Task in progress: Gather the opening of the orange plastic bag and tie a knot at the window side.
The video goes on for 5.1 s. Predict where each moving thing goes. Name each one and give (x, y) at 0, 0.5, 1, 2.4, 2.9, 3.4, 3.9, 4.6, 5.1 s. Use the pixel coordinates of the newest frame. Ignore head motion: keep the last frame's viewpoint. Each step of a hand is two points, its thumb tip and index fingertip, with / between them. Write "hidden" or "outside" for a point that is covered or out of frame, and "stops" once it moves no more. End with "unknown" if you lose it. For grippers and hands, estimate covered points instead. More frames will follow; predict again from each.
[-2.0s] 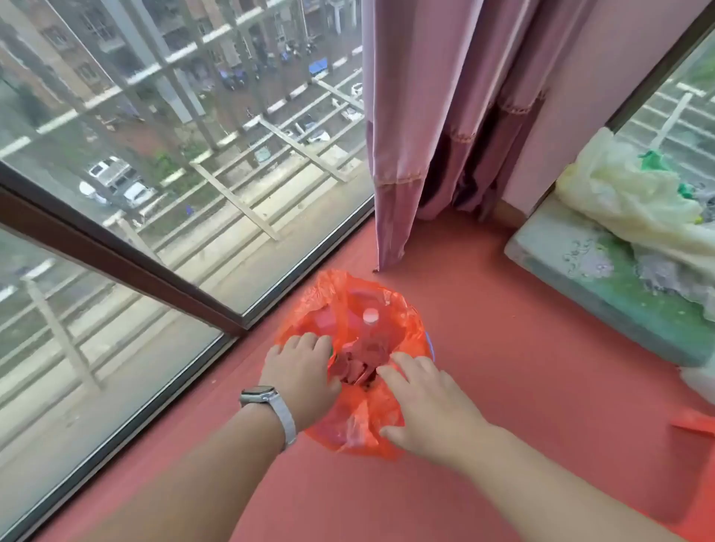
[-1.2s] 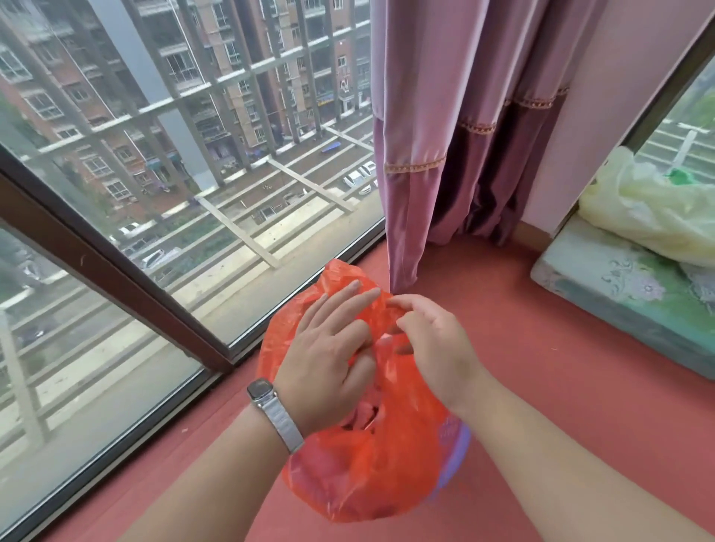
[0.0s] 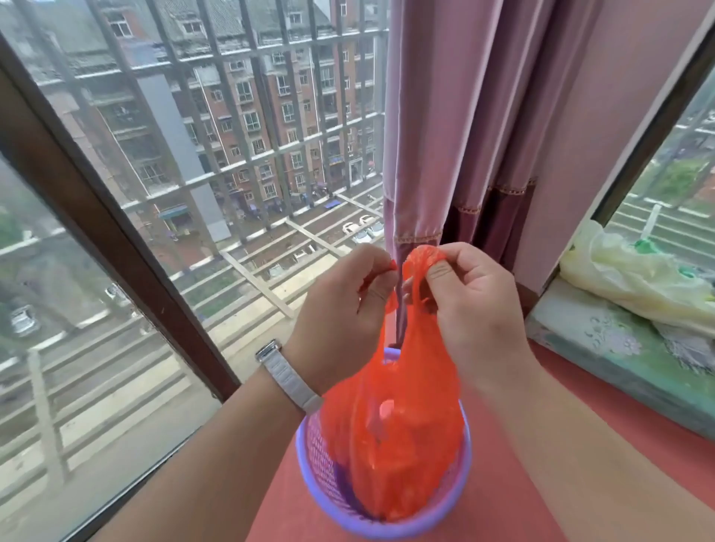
orange plastic bag: (393, 413) (402, 325) hidden hidden hidden hidden hidden hidden hidden
left hand: (388, 274)/(392, 277) (353, 18)/(357, 39) unknown
right hand: (426, 250)/(413, 270) outside/(402, 30) unknown

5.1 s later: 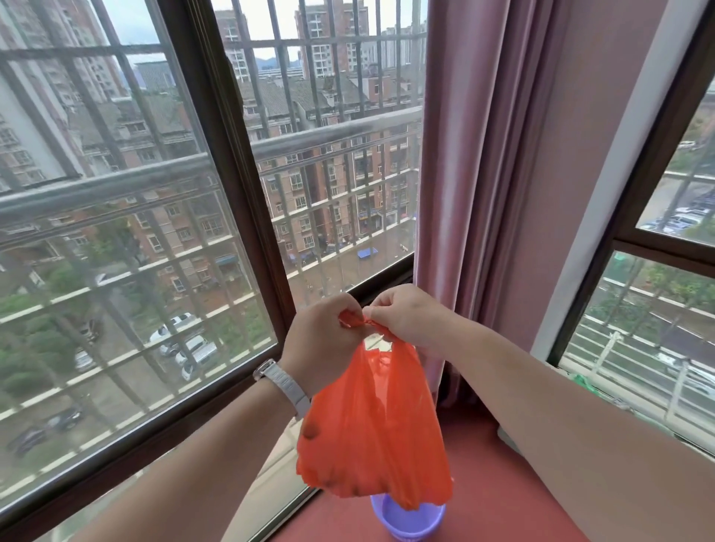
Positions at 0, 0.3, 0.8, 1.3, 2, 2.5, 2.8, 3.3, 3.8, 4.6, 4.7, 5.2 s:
orange plastic bag: (375, 427) (383, 430) (389, 434) (388, 441) (399, 446) (389, 449) (379, 444) (388, 446) (393, 441) (409, 427) (421, 428) (496, 437)
left hand: (376, 327)/(362, 325) (365, 316)/(353, 315) (374, 325)/(362, 319) (360, 313)/(367, 323) (378, 342)/(377, 359) (339, 386)/(328, 404) (311, 417)/(302, 435) (320, 336)/(321, 357) (392, 314)/(392, 332) (399, 299)/(400, 309) (403, 304)/(401, 314) (455, 330)/(447, 334)
right hand: (366, 312)/(372, 329) (363, 332)/(368, 344) (378, 352)/(366, 321) (379, 323)/(373, 326) (413, 330)/(416, 337) (459, 309)/(473, 324) (484, 298)/(499, 307) (440, 286)/(446, 297) (408, 298)/(399, 303) (398, 321)/(395, 325) (403, 319)/(402, 323) (466, 329)/(470, 336)

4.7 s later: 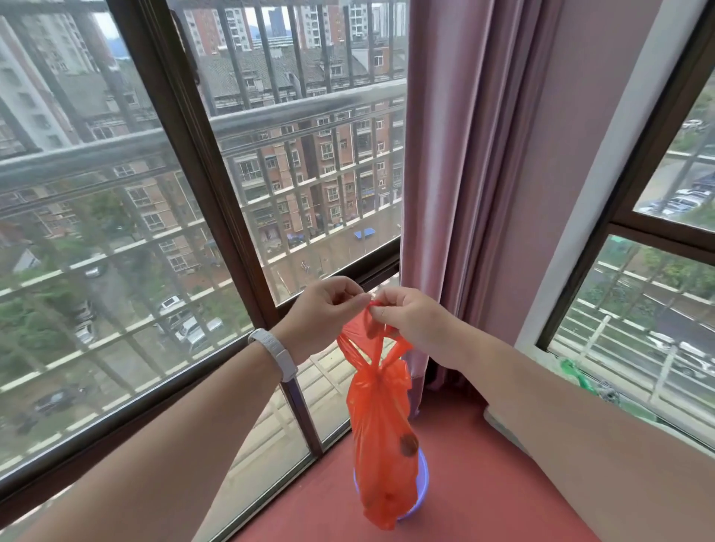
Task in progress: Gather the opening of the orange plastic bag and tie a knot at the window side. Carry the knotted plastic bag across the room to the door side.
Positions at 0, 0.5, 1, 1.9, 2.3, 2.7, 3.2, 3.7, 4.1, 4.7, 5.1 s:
orange plastic bag: (382, 430) (462, 440) (550, 471) (405, 531) outside hidden hidden hidden hidden hidden hidden
left hand: (369, 296)/(367, 307) (426, 324)/(418, 328) (539, 350)/(523, 354) (534, 486)/(499, 469) outside unknown
right hand: (369, 312)/(368, 317) (437, 323)/(440, 331) (536, 360)/(523, 347) (554, 481)/(551, 489) outside unknown

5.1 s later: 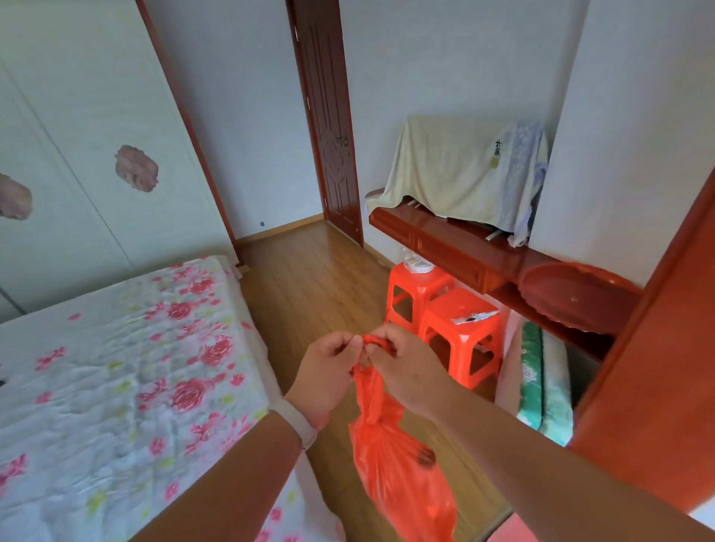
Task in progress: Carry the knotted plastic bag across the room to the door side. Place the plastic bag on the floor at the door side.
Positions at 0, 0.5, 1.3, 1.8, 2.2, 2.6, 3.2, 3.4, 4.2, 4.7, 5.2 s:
orange plastic bag: (397, 469) (407, 331) (351, 236) (324, 207) (299, 198) (273, 184) (274, 172) (278, 167) (280, 155) (293, 153) (320, 159)
left hand: (360, 340)/(365, 361) (397, 262)/(400, 270) (342, 194)/(346, 202) (310, 176)/(313, 182) (288, 170)/(292, 177) (273, 158)/(275, 163) (270, 152)/(272, 156) (273, 147)/(274, 152) (289, 140)/(287, 142) (303, 141)/(301, 143) (325, 152)/(323, 152)
right hand: (368, 347)/(366, 354) (400, 262)/(400, 265) (345, 195)/(345, 197) (313, 175)/(313, 178) (290, 172)/(291, 175) (274, 161)/(275, 163) (271, 154)/(272, 155) (273, 149)/(274, 148) (288, 141)/(288, 141) (302, 142)/(302, 143) (326, 152)/(325, 153)

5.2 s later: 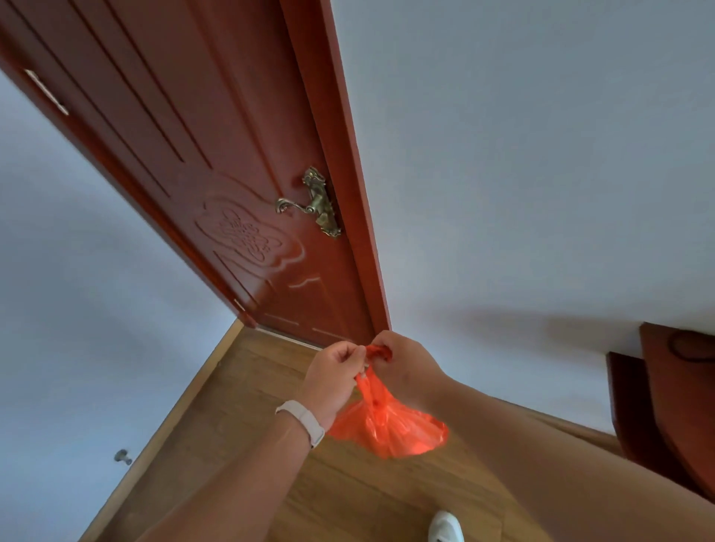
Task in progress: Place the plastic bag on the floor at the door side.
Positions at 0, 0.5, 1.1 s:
orange plastic bag: (385, 420) (399, 364) (408, 376)
left hand: (363, 348)/(368, 369) (397, 341)/(399, 354) (410, 356)/(413, 365)
right hand: (375, 356)/(370, 360) (404, 347)/(401, 343) (413, 367)/(412, 363)

